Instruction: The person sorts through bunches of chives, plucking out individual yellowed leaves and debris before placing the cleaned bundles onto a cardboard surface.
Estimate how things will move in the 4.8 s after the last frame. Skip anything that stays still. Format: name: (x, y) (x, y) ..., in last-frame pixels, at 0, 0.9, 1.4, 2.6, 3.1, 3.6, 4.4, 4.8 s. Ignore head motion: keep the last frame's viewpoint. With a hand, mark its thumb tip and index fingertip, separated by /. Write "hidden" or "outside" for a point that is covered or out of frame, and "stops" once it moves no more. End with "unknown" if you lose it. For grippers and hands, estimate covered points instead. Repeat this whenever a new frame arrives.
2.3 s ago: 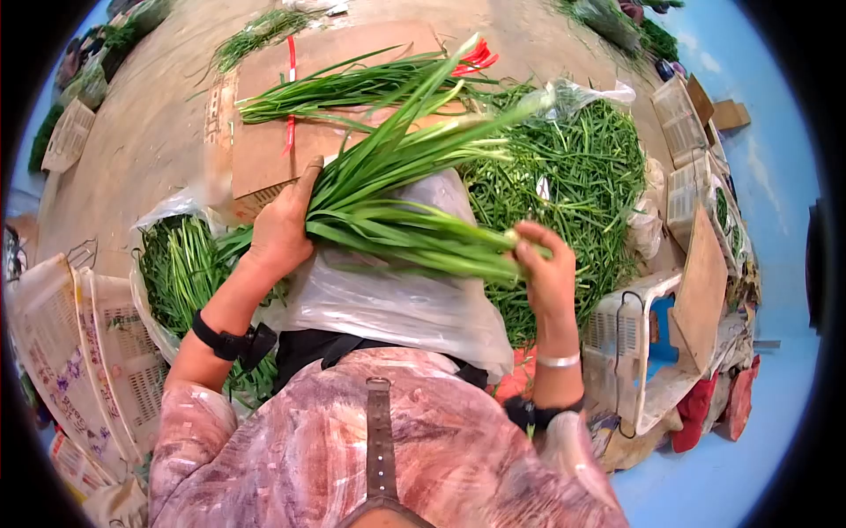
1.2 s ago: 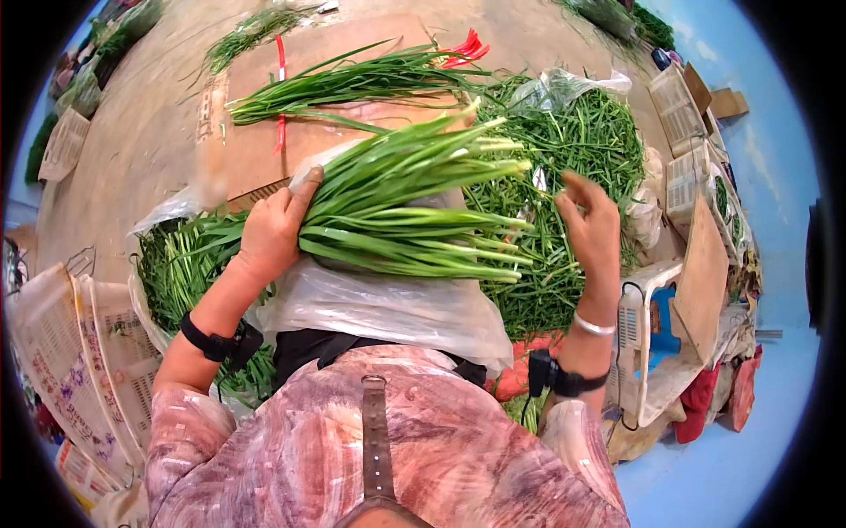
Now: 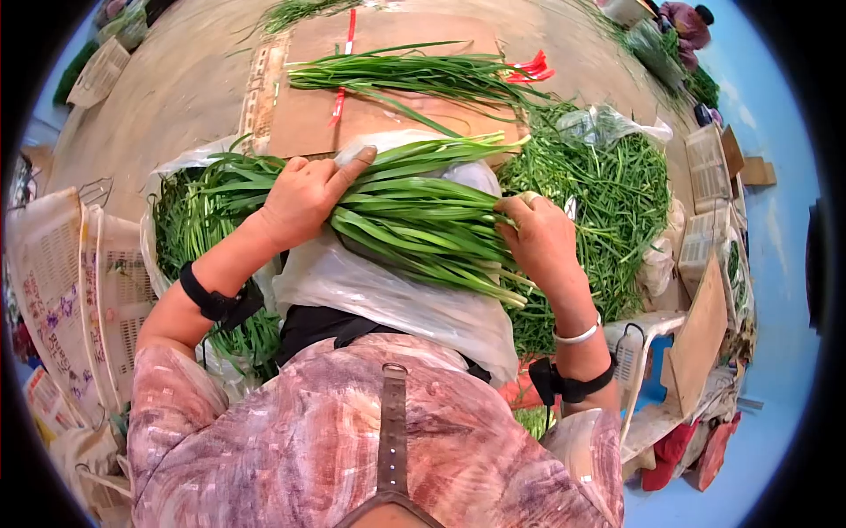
bunch of green chives: (390, 211) (389, 216) (347, 190) (434, 25) (377, 67) (402, 66) (404, 71) (417, 77)
left hand: (332, 192)/(363, 144) (330, 190)/(359, 150) (322, 171)/(329, 151) (352, 50)/(414, 48) (355, 97)/(401, 91) (422, 93)/(423, 82) (432, 125)/(424, 97) (438, 137)/(415, 111)
right hand: (502, 222)/(502, 201) (574, 252)/(586, 216) (344, 231)/(360, 109) outside (438, 38)/(455, 42) (439, 64)/(420, 73) (434, 77)/(456, 78) (363, 48)/(368, 51)

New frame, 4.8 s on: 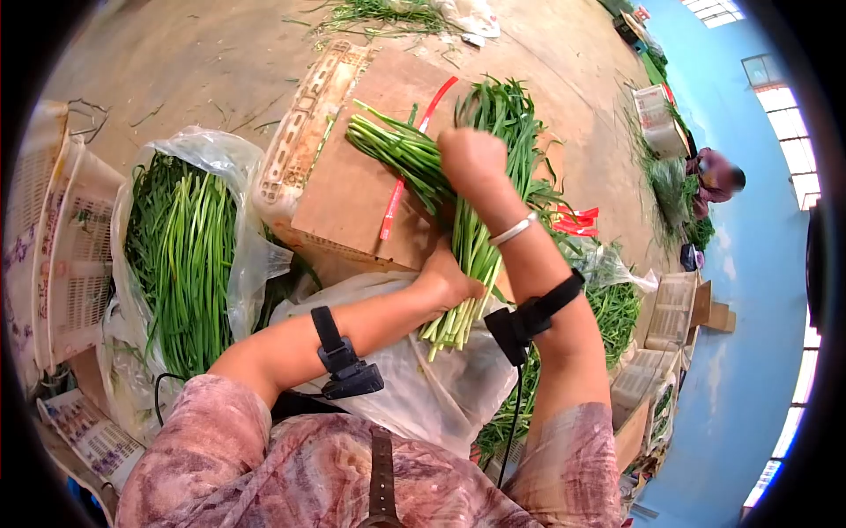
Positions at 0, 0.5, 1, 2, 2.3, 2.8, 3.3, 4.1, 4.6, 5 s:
left hand: (478, 282)/(466, 238) (481, 284)/(485, 266) (487, 286)/(491, 260) (473, 261)/(484, 260) (475, 267)/(484, 261) (471, 253)/(478, 256) (484, 263)/(484, 258) (481, 277)/(483, 262) (480, 271)/(485, 262) (476, 270)/(483, 272)
right hand: (453, 146)/(454, 149) (696, 293)/(695, 297) (530, 150)/(529, 153) (567, 123)/(567, 125) (593, 130)/(590, 131) (481, 253)/(497, 249) (492, 208)/(510, 194) (471, 119)/(470, 123) (690, 194)/(689, 188) (546, 283)/(538, 277)

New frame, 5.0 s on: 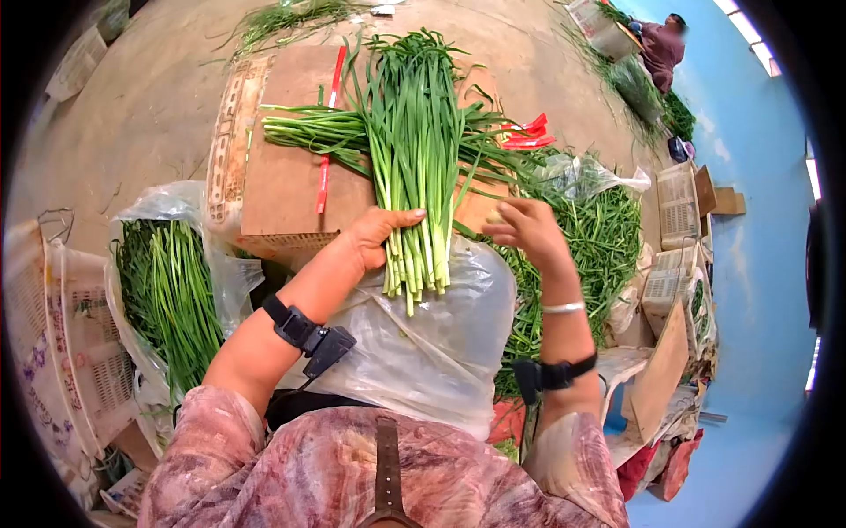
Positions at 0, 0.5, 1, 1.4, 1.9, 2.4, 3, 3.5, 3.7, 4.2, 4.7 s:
bunch of green chives: (416, 158) (405, 153) (406, 151) (406, 151) (409, 143) (404, 154) (398, 154) (398, 146) (402, 174) (452, 130) (470, 72)
left hand: (421, 212)/(433, 212) (403, 189)/(425, 193) (402, 195)/(432, 198) (409, 200)/(428, 198) (396, 189)/(423, 193) (399, 203)/(421, 200) (398, 194)/(419, 198) (371, 174)/(429, 182) (388, 237)/(428, 238) (417, 243)/(426, 214) (452, 156)/(434, 39)
right hand: (500, 200)/(496, 199) (433, 186)/(429, 175) (430, 160)/(440, 166) (442, 163)/(443, 150) (382, 186)/(382, 155) (385, 142)/(408, 112) (535, 130)/(555, 118) (468, 168)/(440, 186) (436, 165)/(375, 183) (434, 156)/(413, 141) (409, 157)/(424, 96)

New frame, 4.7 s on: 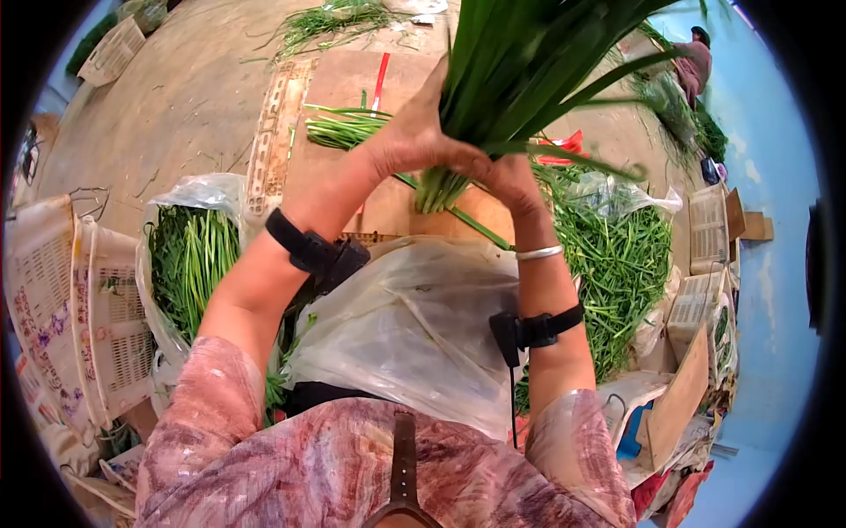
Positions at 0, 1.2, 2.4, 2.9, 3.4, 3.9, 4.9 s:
bunch of green chives: (509, 86) (648, 227) (517, 354) (484, 341) (482, 382) (489, 391) (495, 376)
left hand: (490, 166)/(475, 52) (558, 282)/(569, 175) (443, 296)/(465, 285) (406, 294)/(427, 281) (413, 327)/(450, 323) (432, 335)/(470, 326) (434, 309)/(472, 298)
right hand: (449, 164)/(465, 107) (617, 234)/(616, 187) (449, 374)/(532, 288) (446, 341)/(477, 282) (571, 406)/(582, 373) (548, 319)/(534, 319) (603, 365)/(608, 358)

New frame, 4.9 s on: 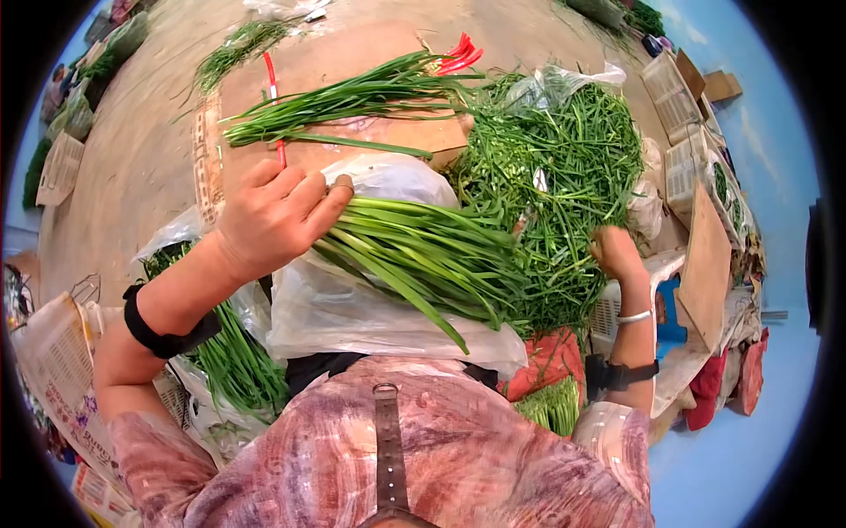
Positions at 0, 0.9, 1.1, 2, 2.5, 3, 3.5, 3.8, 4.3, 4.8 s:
bunch of green chives: (403, 248) (395, 213) (392, 213) (483, 103) (323, 67) (333, 101) (320, 97) (332, 84) stops
left hand: (317, 204)/(342, 179) (266, 196)/(274, 115) (267, 169)/(269, 104) (211, 219)/(203, 193) (262, 131)/(267, 140) (270, 125)/(277, 132) (251, 126)/(261, 141) (178, 262)/(152, 284) (224, 278)/(182, 286) (181, 311)/(174, 308)
right hand: (590, 240)/(594, 231) (379, 230)/(375, 186) (375, 231)/(371, 189) (407, 108)/(391, 80) (279, 80)/(271, 70) (291, 105)/(271, 92) (276, 132)/(252, 88) (269, 123)/(251, 72) (261, 125)/(246, 89) (256, 126)/(248, 99)

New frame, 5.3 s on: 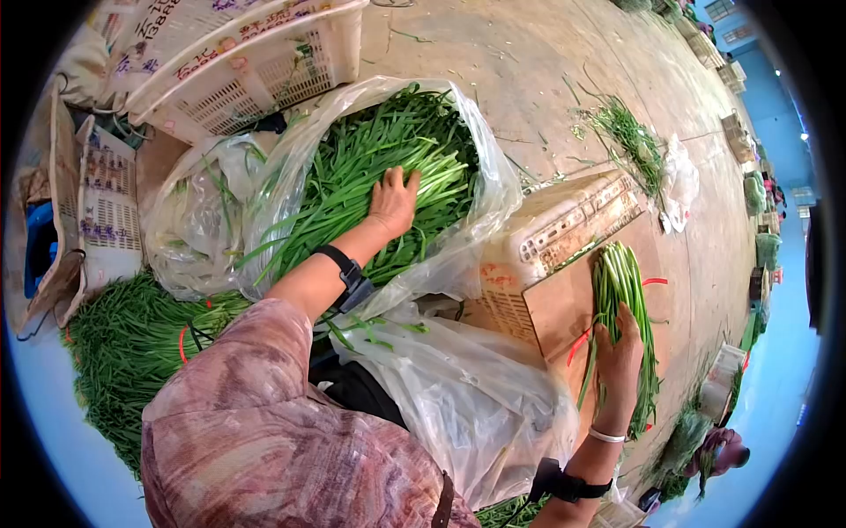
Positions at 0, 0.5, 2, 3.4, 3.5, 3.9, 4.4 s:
bunch of green chives: (364, 201) (364, 206) (410, 288) hidden hidden hidden (536, 506)
left hand: (405, 208)/(413, 168) (406, 202)/(401, 159) (415, 339)/(443, 273) (555, 507)/(640, 427) outside unknown
right hand: (601, 325)/(624, 302) (596, 329)/(614, 305) (470, 267)/(484, 249) unknown

